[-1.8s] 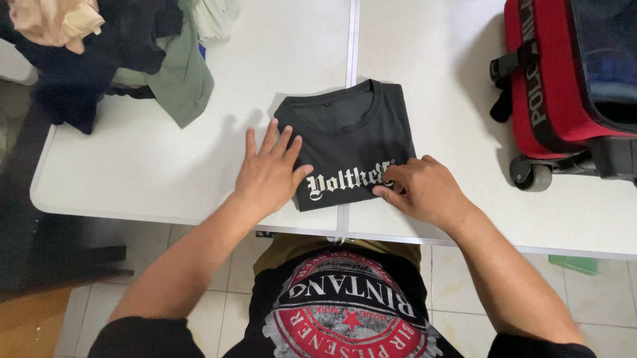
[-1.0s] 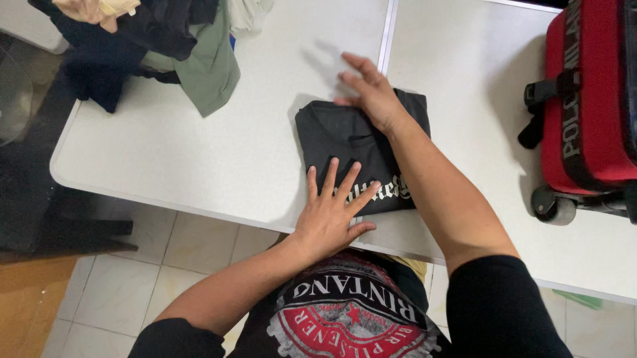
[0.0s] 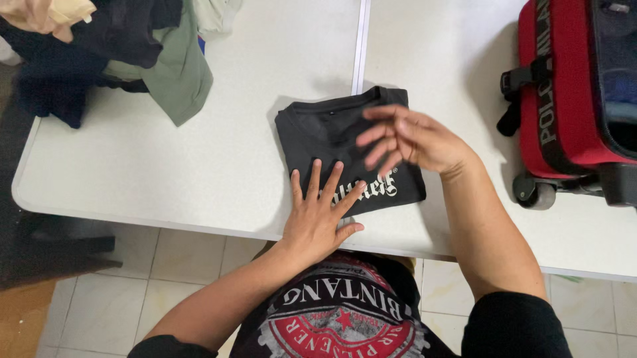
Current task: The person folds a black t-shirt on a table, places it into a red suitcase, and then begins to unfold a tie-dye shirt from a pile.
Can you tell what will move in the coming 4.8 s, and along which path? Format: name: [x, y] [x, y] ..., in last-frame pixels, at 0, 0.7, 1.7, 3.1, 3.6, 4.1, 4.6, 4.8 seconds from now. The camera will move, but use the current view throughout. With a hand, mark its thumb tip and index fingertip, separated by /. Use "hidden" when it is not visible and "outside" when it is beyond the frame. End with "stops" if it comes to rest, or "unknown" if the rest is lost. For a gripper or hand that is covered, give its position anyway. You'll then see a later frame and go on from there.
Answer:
black t-shirt with white lettering: [348, 153] [348, 157] [371, 176] outside outside [624, 38] [610, 39] [603, 40]
left hand: [362, 229]/[364, 185] [268, 181]/[271, 168] [330, 198]/[329, 176] [633, 58]/[626, 20] outside [571, 41]/[604, 13] [635, 48]/[613, 5] [628, 54]/[591, 14]
right hand: [402, 123]/[371, 120] [405, 165]/[424, 164] [427, 167]/[413, 165] outside outside outside outside outside

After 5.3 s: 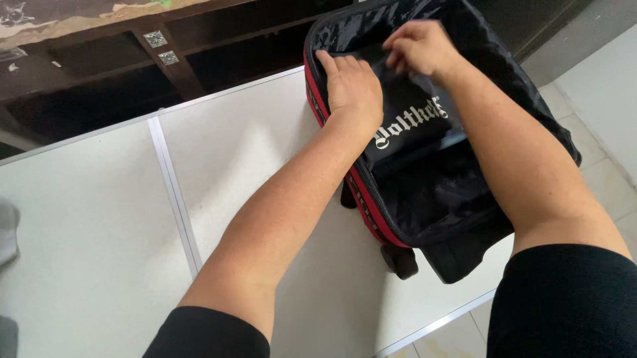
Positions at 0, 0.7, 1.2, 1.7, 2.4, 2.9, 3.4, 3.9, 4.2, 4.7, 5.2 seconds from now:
black t-shirt with white lettering: [400, 105] [395, 86] [394, 86] [398, 83] [389, 86] [386, 89] [386, 109] [301, 165] [301, 165] [301, 165] hidden
left hand: [371, 101]/[350, 62] [402, 124]/[353, 90] [400, 134]/[355, 85] [394, 138]/[353, 90] [394, 139]/[353, 99] [396, 141]/[353, 96] [400, 161]/[372, 94] [282, 210]/[274, 177] [201, 270]/[193, 250] outside outside
right hand: [397, 45]/[387, 46] [424, 21]/[417, 22] [431, 105]/[447, 107] [435, 113]/[450, 112] [418, 77]/[429, 58] [395, 48]/[402, 28] [379, 86]/[386, 53] [309, 193]/[315, 185] [297, 214]/[299, 167] [244, 278]/[240, 252] [246, 293]/[242, 268]

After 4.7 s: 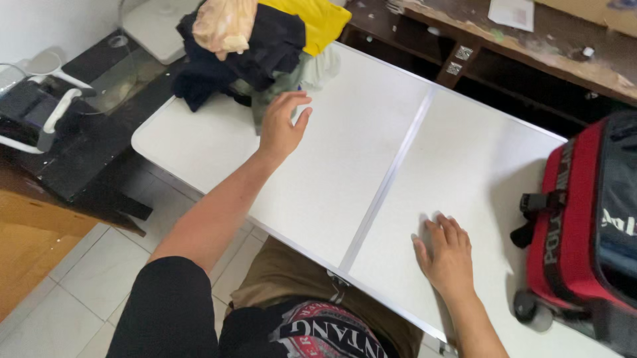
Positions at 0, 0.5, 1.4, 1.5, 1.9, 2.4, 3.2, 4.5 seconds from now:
orange tie-dye t-shirt: [225, 24] [194, 29] [257, 94] [259, 96] [262, 114] [279, 144] [284, 143] [443, 276]
left hand: [309, 111]/[307, 101] [197, 67]/[194, 50] [340, 169]/[341, 161] [328, 176]/[331, 166] [300, 167]/[302, 163] [311, 182]/[313, 182] [288, 160]/[292, 155] [178, 37]/[186, 30]
right hand: [416, 240]/[430, 221] [411, 251]/[422, 233] [333, 184]/[346, 150] [334, 173]/[333, 163] [341, 172]/[338, 180] [337, 217]/[338, 210] [381, 180]/[384, 168] unknown

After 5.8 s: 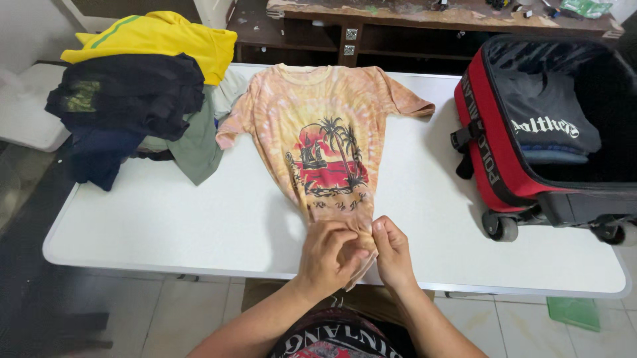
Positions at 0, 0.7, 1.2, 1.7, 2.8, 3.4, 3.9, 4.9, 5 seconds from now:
orange tie-dye t-shirt: [328, 144] [326, 151] [329, 150] [326, 154] [337, 163] [331, 165] [349, 179] [359, 57] [348, 124]
left hand: [360, 248]/[350, 231] [344, 250]/[347, 237] [330, 247]/[333, 247] [320, 221]/[322, 228] [253, 203]/[262, 192] [191, 212]/[196, 188] [119, 245]/[133, 231] [170, 130]/[194, 107] [186, 201]/[212, 184]
right hand: [378, 224]/[370, 239] [431, 213]/[413, 217] [428, 221]/[419, 231] [412, 217]/[406, 221] [478, 187]/[473, 184] [541, 210]/[541, 216] [578, 239]/[565, 226] [574, 123]/[559, 119] [499, 204]/[489, 193]

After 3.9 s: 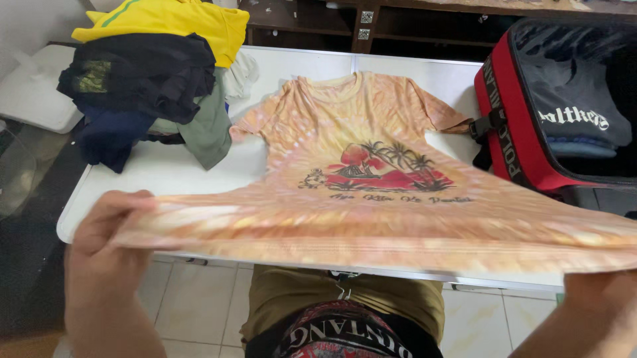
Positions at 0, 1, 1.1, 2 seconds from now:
orange tie-dye t-shirt: [363, 164] [376, 43] [361, 112] [381, 40]
left hand: [142, 223]/[154, 210] [188, 115]/[212, 92] [202, 186]/[226, 170] [178, 4]/outside
right hand: [593, 229]/[580, 216] [592, 112]/[577, 107] [512, 194]/[502, 184] [631, 50]/[624, 23]

